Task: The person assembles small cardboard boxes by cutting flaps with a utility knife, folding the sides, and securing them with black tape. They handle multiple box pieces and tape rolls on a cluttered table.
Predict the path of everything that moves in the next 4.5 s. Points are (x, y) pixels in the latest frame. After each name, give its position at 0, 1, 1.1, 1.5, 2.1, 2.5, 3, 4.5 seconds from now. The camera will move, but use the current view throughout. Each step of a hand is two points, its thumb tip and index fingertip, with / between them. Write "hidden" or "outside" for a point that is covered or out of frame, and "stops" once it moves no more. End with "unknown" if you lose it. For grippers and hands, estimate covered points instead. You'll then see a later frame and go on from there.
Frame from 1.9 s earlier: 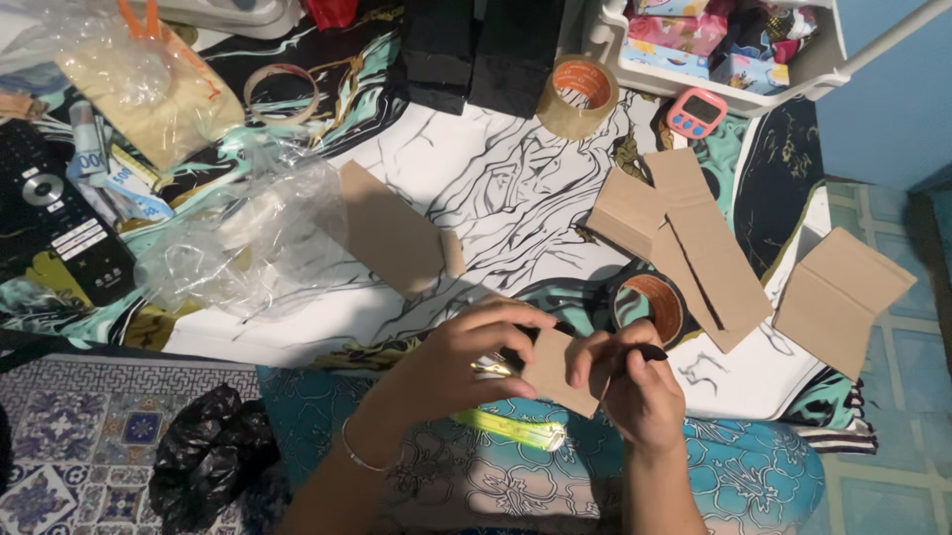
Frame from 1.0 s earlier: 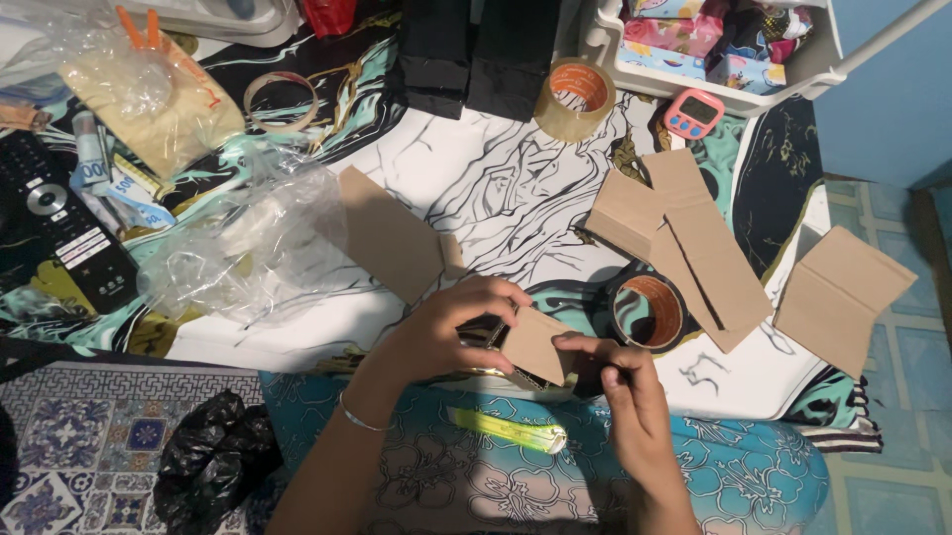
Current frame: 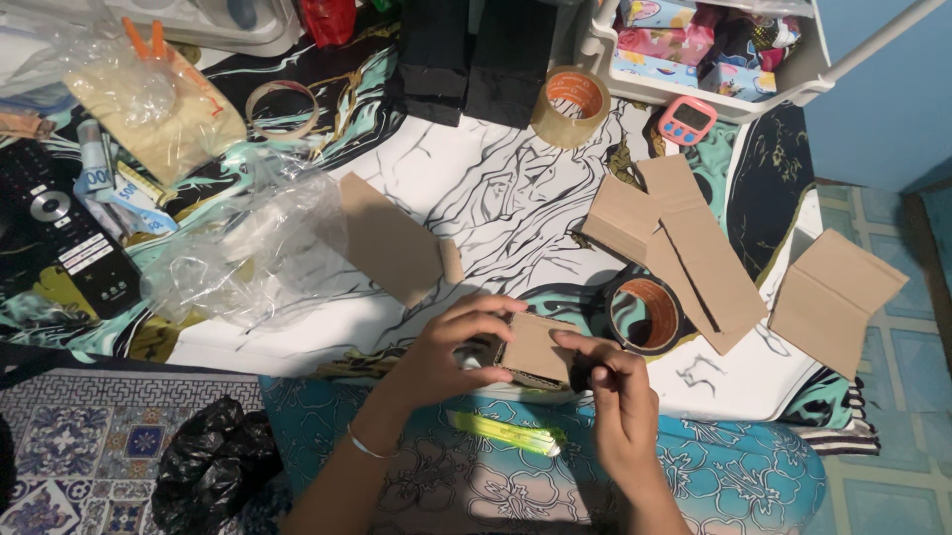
piece of black tape: (585, 373) (595, 376) (598, 375) (596, 373) (599, 356) (610, 356) (596, 347) (599, 331)
left hand: (512, 383)/(506, 344) (537, 387)/(533, 328) (536, 388)/(534, 323) (534, 386)/(531, 336) (524, 375)/(543, 344) (522, 376)/(539, 345) (525, 388)/(534, 345) (521, 373)/(539, 333)
right hand: (604, 363)/(598, 364) (618, 363)/(610, 364) (621, 362)/(611, 361) (620, 363)/(611, 358) (624, 359)/(620, 348) (622, 344)/(610, 340) (568, 357)/(587, 330) (535, 382)/(605, 313)

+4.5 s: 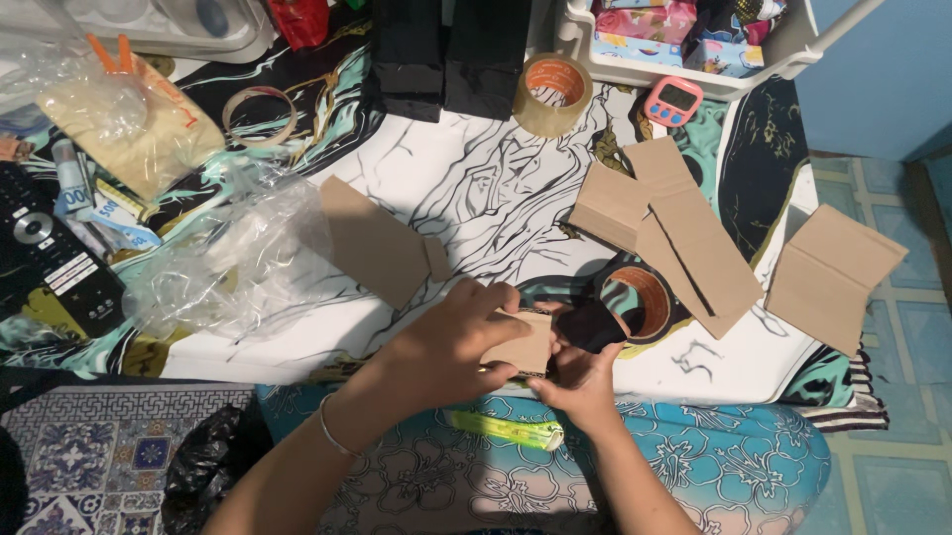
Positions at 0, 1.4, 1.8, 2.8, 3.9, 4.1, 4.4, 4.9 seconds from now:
piece of black tape: (589, 325) (553, 351) (551, 347) (548, 345) (536, 344) (533, 346) (532, 342) (529, 336)
left hand: (508, 373)/(524, 332) (510, 387)/(523, 338) (508, 387)/(520, 340) (508, 386)/(513, 341) (507, 386)/(514, 339) (507, 388)/(512, 338) (504, 388)/(509, 337) (517, 399)/(507, 335)
right hand: (527, 380)/(594, 307) (561, 335)/(552, 338) (567, 332)/(561, 333) (531, 373)/(552, 331) (551, 346)/(557, 336) (551, 320)/(553, 319) (540, 337)/(544, 326) (539, 358)/(530, 318)

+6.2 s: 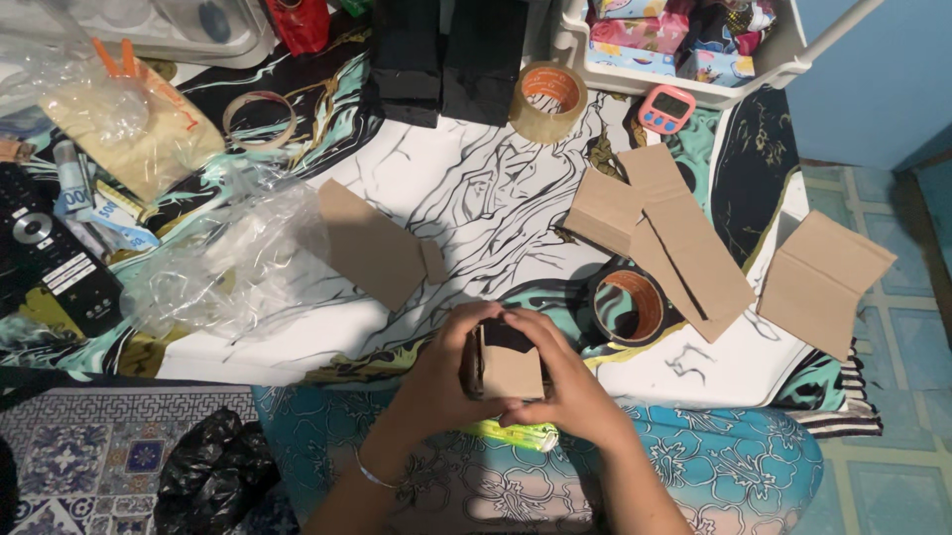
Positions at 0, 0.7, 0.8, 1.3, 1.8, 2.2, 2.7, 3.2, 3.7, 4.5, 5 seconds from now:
small cardboard box: (506, 363) (512, 342) (513, 344) (508, 349) (508, 401) (517, 425) (513, 429) (472, 336) (493, 323) (462, 318) (479, 340)
piece of black tape: (506, 336) (493, 314) (495, 316) hidden hidden hidden hidden hidden hidden hidden hidden
green utility knife: (510, 432) (510, 432) (510, 432) (510, 432) (510, 432) (510, 432) (510, 432) (510, 432) (516, 427) (598, 369) (585, 299)
left hand: (518, 410)/(490, 309) (514, 375)/(484, 340) (513, 379)/(487, 345) (520, 387)/(507, 331) (507, 335)/(501, 347) (532, 366)/(520, 365) (519, 353)/(521, 356) (512, 378)/(523, 360) (531, 360)/(535, 354) (509, 344)/(534, 293) (575, 447)/(545, 412)
right hand: (503, 425)/(507, 321) (506, 383)/(550, 341) (510, 384)/(550, 337) (519, 387)/(545, 323) (548, 364)/(542, 335) (561, 360)/(556, 358) (560, 359)/(557, 359) (575, 339)/(568, 349) (522, 469)/(520, 435) (567, 405)/(554, 396) (557, 356)/(578, 346)

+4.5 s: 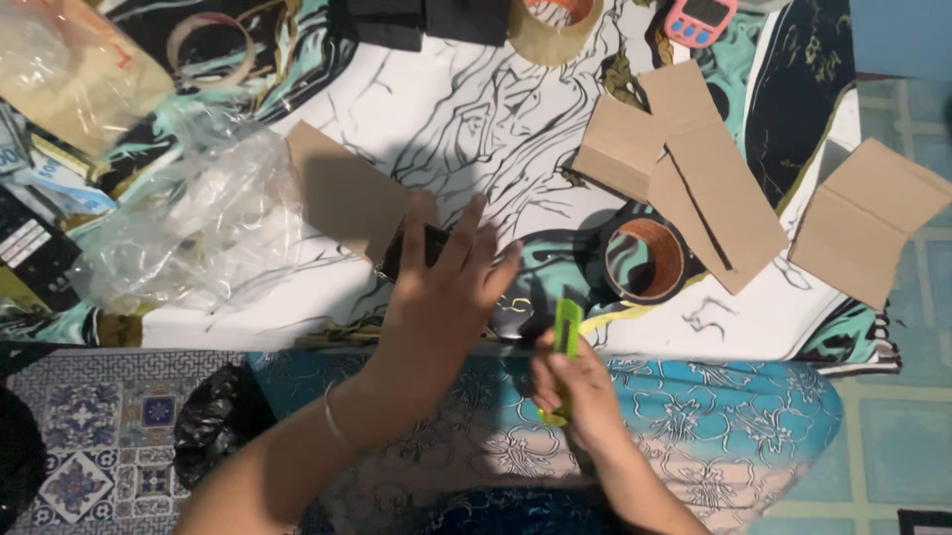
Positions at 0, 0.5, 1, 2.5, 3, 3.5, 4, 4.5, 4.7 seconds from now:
small cardboard box: (434, 267) (462, 287) (464, 293) (466, 288) stops
green utility knife: (562, 357) (521, 292) (494, 339) (474, 347) (447, 347) (465, 345) (483, 337) (472, 336) (457, 337)
left hand: (488, 297)/(517, 239) (555, 411)/(524, 373) (526, 310)/(531, 338) (533, 313)/(547, 315) (527, 309)/(535, 323) (536, 321)/(538, 326) (533, 316)/(545, 311) stops
right hand: (557, 356)/(545, 346) (547, 305)/(571, 295) (589, 365)/(559, 333) (572, 379)/(576, 329) (563, 375)/(566, 328) (565, 374)/(564, 326) (569, 366)/(571, 323) (571, 364)/(574, 318) (572, 363)/(576, 313)

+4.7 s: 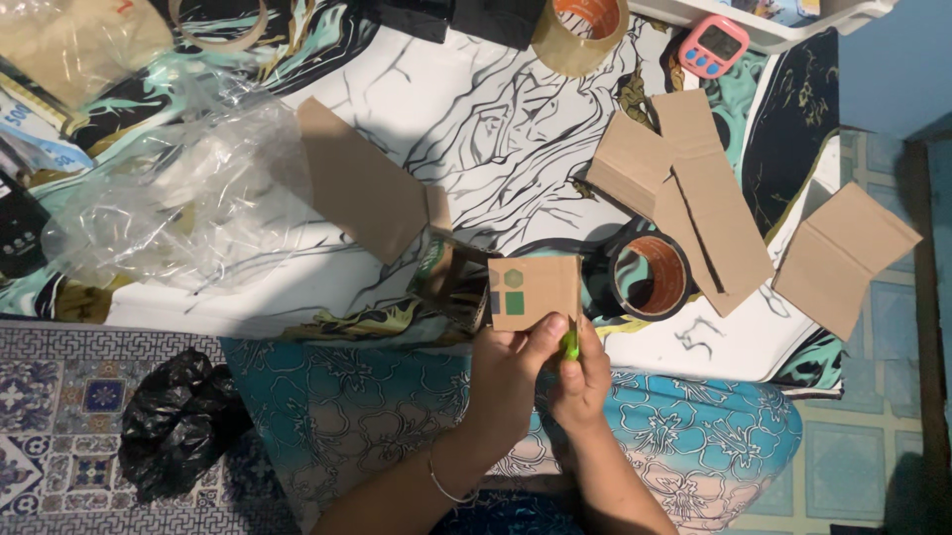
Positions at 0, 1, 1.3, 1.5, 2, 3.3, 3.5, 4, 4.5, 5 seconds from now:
left hand: (557, 323)/(567, 319) (553, 332)/(561, 322) (541, 316)/(551, 336) (542, 311)/(551, 337) (544, 317)/(558, 331) (543, 323)/(554, 337) (541, 322)/(552, 343) (540, 326)/(557, 319) (543, 326)/(559, 328) (542, 332)/(557, 331)
right hand: (573, 367)/(577, 317) (574, 358)/(576, 308) (571, 355)/(572, 299) (571, 353)/(570, 297) (572, 348)/(573, 297) (572, 343)/(575, 290) (571, 340)/(578, 289) (569, 340)/(579, 285) stops

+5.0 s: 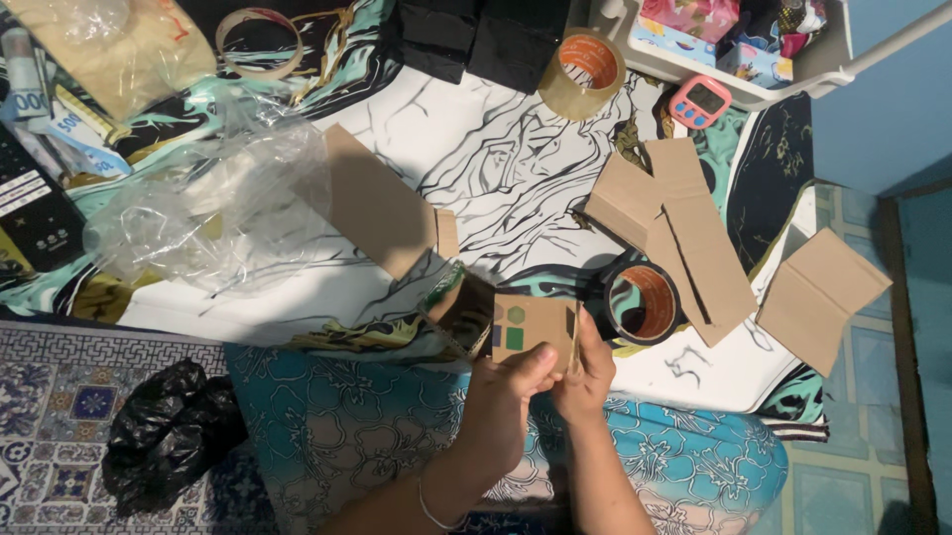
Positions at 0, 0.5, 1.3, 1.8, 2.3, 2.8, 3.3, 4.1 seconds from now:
small cardboard box: (489, 317) (483, 318) (480, 317) (475, 314) (479, 296) (478, 309) (490, 325) (505, 332)
green utility knife: (571, 357) (564, 354) (563, 343) (560, 335) (545, 249) (540, 240) stops
left hand: (543, 352)/(557, 353) (536, 354)/(551, 357) (532, 343)/(537, 364) (531, 350)/(541, 360) (535, 333)/(546, 354) (477, 379)/(420, 303) (502, 389)/(472, 280) (497, 373)/(482, 307)
right hand: (569, 364)/(578, 309) (562, 360)/(569, 308) (559, 351)/(567, 300) (562, 336)/(571, 291) (544, 316)/(571, 250) (520, 328)/(524, 306) (489, 368)/(511, 290) (494, 356)/(518, 299)

